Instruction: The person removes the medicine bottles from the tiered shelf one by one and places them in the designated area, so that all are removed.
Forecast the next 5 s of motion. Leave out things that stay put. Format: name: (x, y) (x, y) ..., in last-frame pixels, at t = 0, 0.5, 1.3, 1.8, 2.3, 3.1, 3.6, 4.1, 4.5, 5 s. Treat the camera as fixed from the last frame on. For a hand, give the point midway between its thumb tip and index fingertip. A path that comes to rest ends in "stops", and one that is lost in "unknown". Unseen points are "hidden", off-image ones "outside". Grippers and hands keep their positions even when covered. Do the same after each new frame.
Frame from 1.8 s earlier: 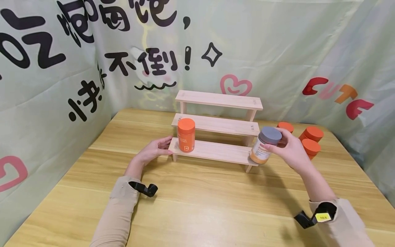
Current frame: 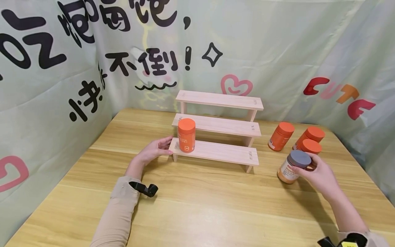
orange medicine bottle: (187, 135) (187, 135) (187, 135) (187, 135) (187, 135) (187, 135) (186, 135) (186, 136) (187, 138) (200, 136)
right hand: (301, 161) (304, 162) (308, 154) (295, 134) (257, 124) (208, 125) (194, 127) (188, 129) (190, 130) (203, 127)

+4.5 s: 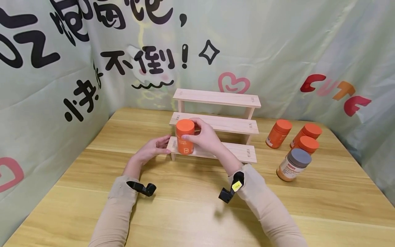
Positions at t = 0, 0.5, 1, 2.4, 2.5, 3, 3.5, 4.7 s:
orange medicine bottle: (185, 137) (197, 135) (218, 131) (303, 130) (312, 132) (341, 145) (336, 162) hidden
right hand: (188, 129) (201, 126) (223, 122) (315, 119) (324, 121) (357, 136) (347, 155) unknown

